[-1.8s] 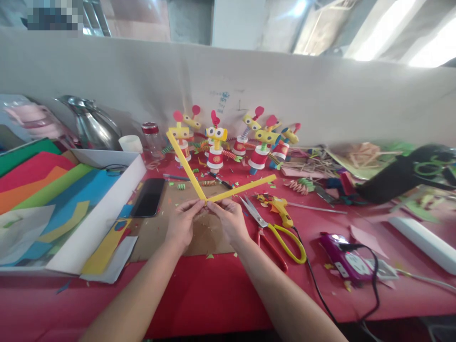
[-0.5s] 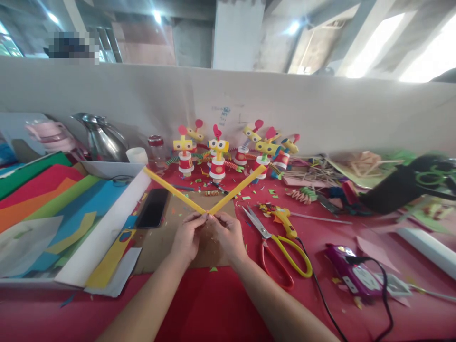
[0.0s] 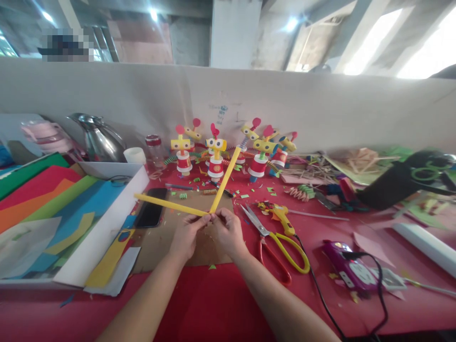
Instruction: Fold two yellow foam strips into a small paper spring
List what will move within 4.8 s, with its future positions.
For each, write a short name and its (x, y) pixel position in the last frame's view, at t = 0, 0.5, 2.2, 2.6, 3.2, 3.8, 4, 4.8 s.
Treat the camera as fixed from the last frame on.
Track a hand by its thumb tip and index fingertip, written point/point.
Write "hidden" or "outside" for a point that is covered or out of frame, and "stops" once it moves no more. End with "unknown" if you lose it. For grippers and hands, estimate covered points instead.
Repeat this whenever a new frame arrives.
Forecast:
joined pair of yellow foam strips: (210, 214) (208, 213) (199, 211) (200, 214) (208, 221) stops
left hand: (211, 216)/(209, 212) (208, 217)/(208, 211) (200, 213)/(198, 211) (200, 213)/(198, 212) (210, 222)/(208, 219) (207, 224)/(207, 218) (206, 226)/(204, 219) (207, 224)/(202, 220)

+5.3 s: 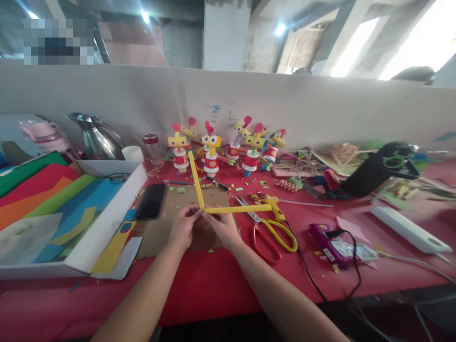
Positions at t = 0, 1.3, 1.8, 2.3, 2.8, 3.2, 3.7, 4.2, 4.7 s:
right hand: (204, 213)/(201, 208) (225, 197)/(223, 201) (204, 211)/(205, 209) (209, 208)/(207, 207) (205, 213)/(205, 205) (208, 212)/(206, 208) (208, 211)/(206, 206) (211, 208)/(210, 206) (211, 208)/(208, 207)

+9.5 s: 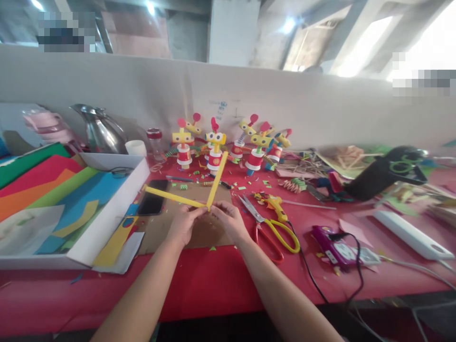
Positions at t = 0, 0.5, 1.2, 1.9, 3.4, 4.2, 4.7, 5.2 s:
left hand: (210, 208)/(208, 204) (213, 209)/(210, 204) (213, 208)/(209, 204) (214, 208)/(212, 205) (214, 210)/(212, 212) (211, 211)/(209, 207) (215, 210)/(212, 212) (211, 205)/(208, 207)

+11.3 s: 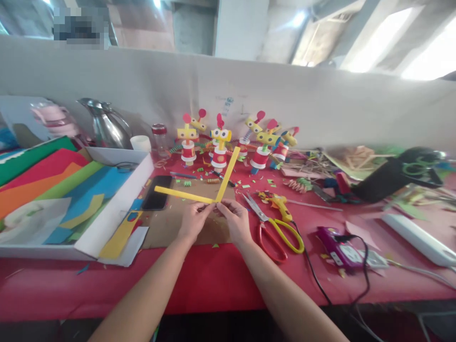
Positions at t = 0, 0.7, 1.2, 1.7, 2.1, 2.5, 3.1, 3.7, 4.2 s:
right hand: (219, 204)/(218, 202) (219, 203)/(216, 201) (218, 203)/(216, 203) (218, 203)/(217, 203) (216, 205)/(215, 204) (216, 207)/(215, 205) (216, 205)/(213, 204) (214, 208)/(209, 206) (217, 205)/(214, 203)

